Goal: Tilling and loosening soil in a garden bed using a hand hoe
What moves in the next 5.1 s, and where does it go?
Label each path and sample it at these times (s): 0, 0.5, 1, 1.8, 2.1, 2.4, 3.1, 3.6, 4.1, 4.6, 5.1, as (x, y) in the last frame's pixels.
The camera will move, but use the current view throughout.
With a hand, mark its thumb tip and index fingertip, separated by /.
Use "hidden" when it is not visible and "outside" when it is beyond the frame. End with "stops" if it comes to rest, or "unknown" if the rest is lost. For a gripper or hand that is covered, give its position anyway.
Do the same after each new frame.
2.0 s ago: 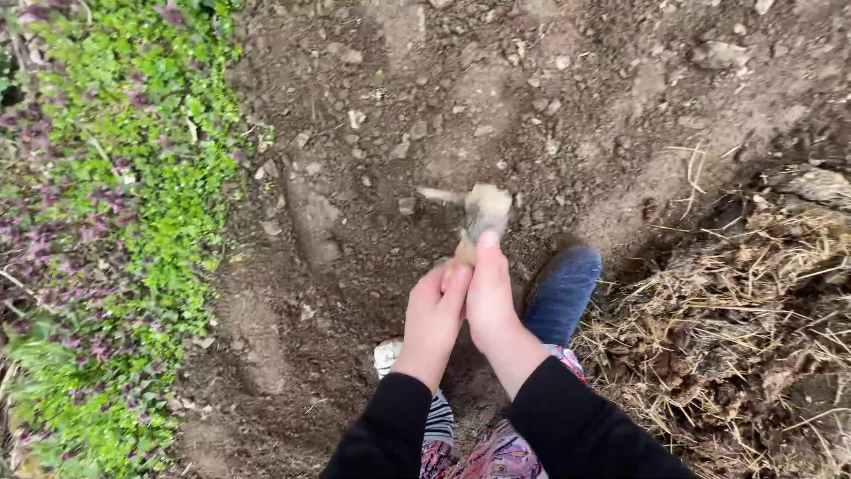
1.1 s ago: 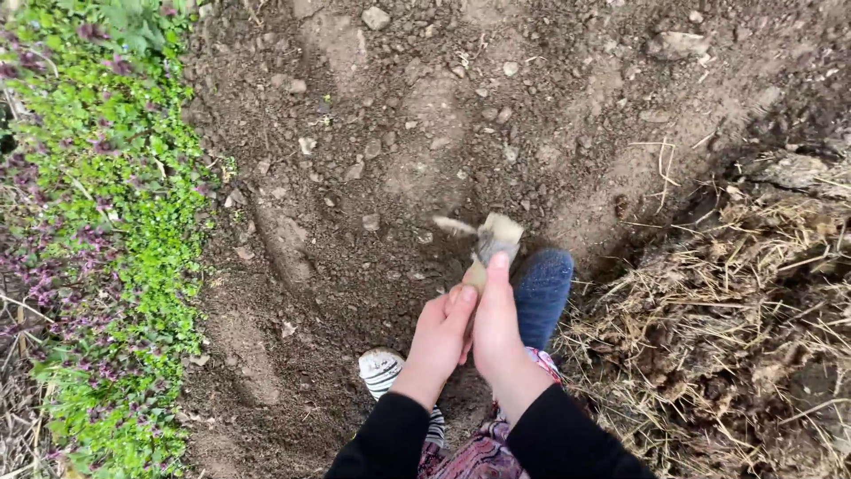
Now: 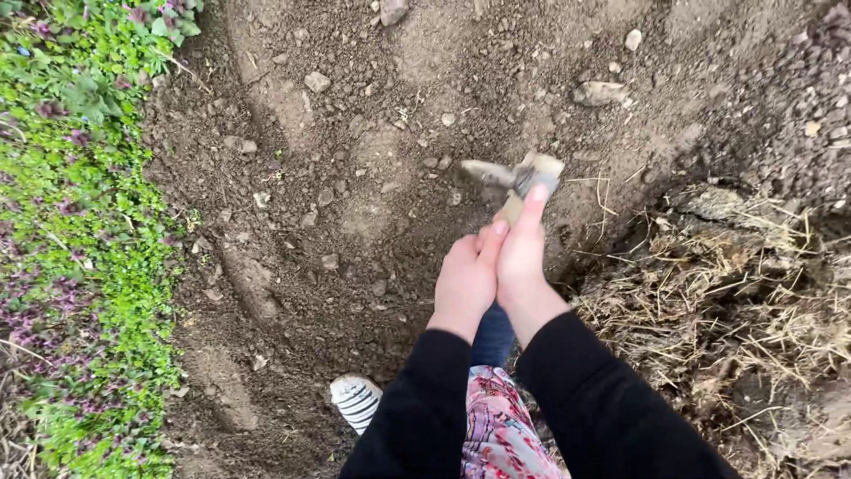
wooden-handled metal hoe: (525, 185) (436, 213) (527, 114) (415, 147) (397, 63) (410, 161) (467, 61) (530, 142) outside (578, 88) outside
left hand: (505, 224)/(495, 254) (417, 255)/(420, 297) (482, 144)/(479, 193) (380, 187)/(405, 226) (365, 113)/(395, 168) (376, 192)/(397, 238) (423, 102)/(437, 144) (498, 158)/(500, 218) (525, 14)/(520, 91) (547, 100)/(538, 165) outside/(590, 70)
right hand: (546, 187)/(494, 218) (438, 222)/(418, 252) (503, 117)/(488, 149) (375, 160)/(385, 176) (361, 87)/(375, 105) (375, 176)/(382, 189) (421, 82)/(428, 94) (480, 164)/(486, 173) (510, 34)/(513, 49) (523, 113)/(527, 126) (578, 7)/(585, 21)

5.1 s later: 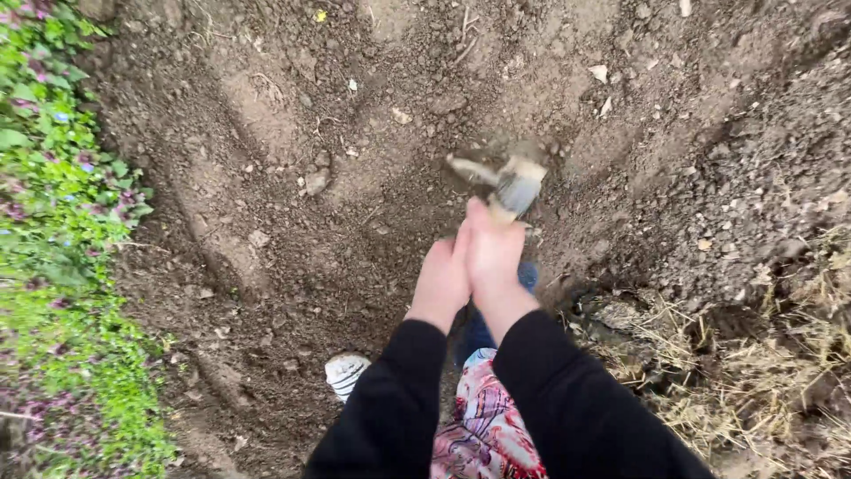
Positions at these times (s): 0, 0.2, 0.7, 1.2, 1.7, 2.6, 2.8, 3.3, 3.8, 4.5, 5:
wooden-handled metal hoe: (512, 192) (455, 254) (487, 104) (462, 165) (343, 49) (402, 21) (416, 23) (432, 145) outside outside (541, 33)
left hand: (471, 218)/(479, 250) (422, 279)/(429, 322) (451, 145)/(462, 205) (440, 212)/(434, 249) (339, 120)/(355, 162) (390, 74)/(409, 127) (413, 86)/(426, 140) (420, 182)/(431, 211) (477, 45)/(482, 77) outside/(559, 43) (560, 40)/(529, 97)
right hand: (465, 202)/(475, 206) (411, 262)/(421, 270) (480, 100)/(476, 118) (452, 171)/(440, 194) (328, 52)/(346, 85) (401, 13)/(396, 53) (420, 4)/(396, 61) (432, 155)/(425, 167) outside/(473, 5) outside/(556, 1) (549, 42)/(506, 87)

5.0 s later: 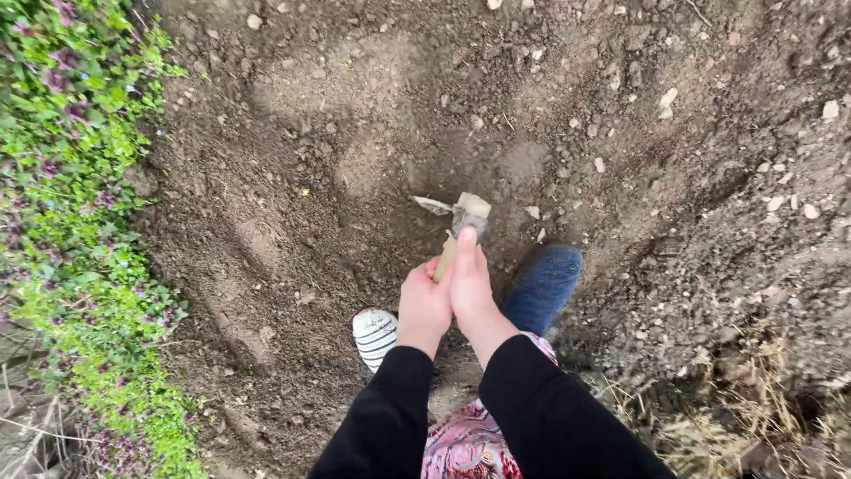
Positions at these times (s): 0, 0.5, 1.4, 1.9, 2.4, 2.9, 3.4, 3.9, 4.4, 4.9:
wooden-handled metal hoe: (461, 224) (629, 145) (629, 115) (523, 144) outside (475, 127) outside (480, 119) outside (503, 66)
left hand: (462, 254)/(452, 272) (627, 183)/(585, 211) (639, 141)/(575, 179) (520, 173)/(498, 209) (523, 8)/(508, 67) (470, 161)/(464, 192) outside/(441, 27) (474, 153)/(464, 180) outside (506, 97)/(498, 131)
right hand: (468, 230)/(444, 247) (649, 150)/(587, 170) (645, 117)/(576, 141) (533, 144)/(493, 177) outside/(490, 26) (478, 118)/(459, 152) outside (481, 123)/(458, 155) outside (511, 73)/(493, 112)

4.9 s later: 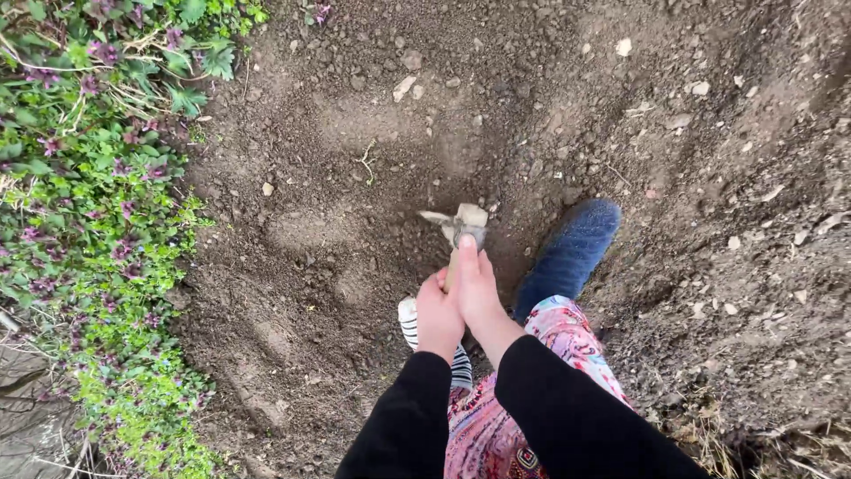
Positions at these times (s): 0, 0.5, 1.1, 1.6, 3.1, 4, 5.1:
wooden-handled metal hoe: (463, 232) (550, 117) (560, 144) (569, 113) outside outside outside
left hand: (462, 269)/(460, 280) (543, 157)/(528, 185) (547, 183)/(536, 197) (557, 153)/(547, 182) (590, 19)/(579, 56) outside/(625, 28) outside
right hand: (468, 240)/(458, 256) (559, 114)/(524, 137) (527, 153)/(526, 172) (536, 120)/(537, 136) (562, 7)/(570, 10) outside outside

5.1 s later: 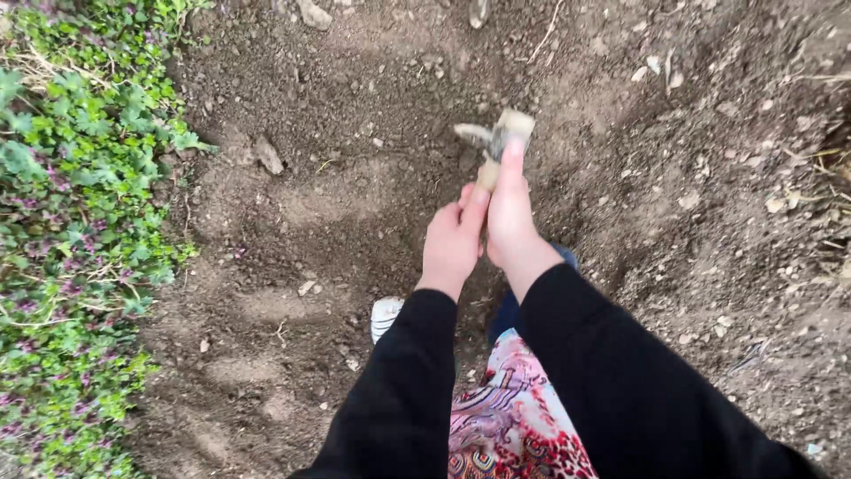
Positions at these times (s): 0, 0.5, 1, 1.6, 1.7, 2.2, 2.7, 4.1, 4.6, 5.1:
wooden-handled metal hoe: (501, 144) (484, 218) (556, 93) (536, 232) (555, 215) (600, 159) (583, 179) outside (547, 48) outside
left hand: (484, 192)/(479, 226) (467, 258)/(462, 283) (535, 150)/(525, 183) (519, 270)/(513, 289) (537, 255)/(530, 271) (577, 202)/(559, 234) (565, 219)/(539, 258) outside (530, 90)/(528, 130) outside
right hand: (519, 141)/(475, 178) (507, 221)/(464, 239) (584, 97)/(525, 124) (553, 242)/(508, 253) (578, 223)/(526, 236) (624, 168)/(566, 181) (601, 180)/(546, 204) outside (564, 48)/(521, 85) outside

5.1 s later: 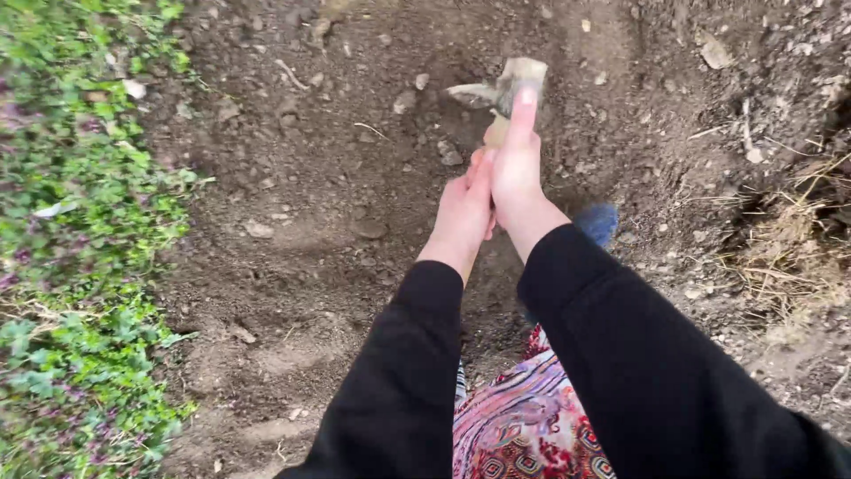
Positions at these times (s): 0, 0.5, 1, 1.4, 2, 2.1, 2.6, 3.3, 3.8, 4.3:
wooden-handled metal hoe: (511, 97) (527, 201) (606, 58) (536, 143) outside outside outside outside outside outside
left hand: (493, 151)/(500, 201) (517, 239)/(515, 283) (592, 104)/(570, 162) (524, 186)/(523, 237) outside/(594, 45) outside/(579, 71) (522, 37)/(529, 106) (521, 27)/(525, 112) outside outside
right hand: (534, 94)/(487, 136) (552, 201)/(501, 232) (641, 50)/(573, 104) (548, 142)/(512, 183) outside outside/(572, 11) outside/(510, 20) outside/(506, 59) outside outside

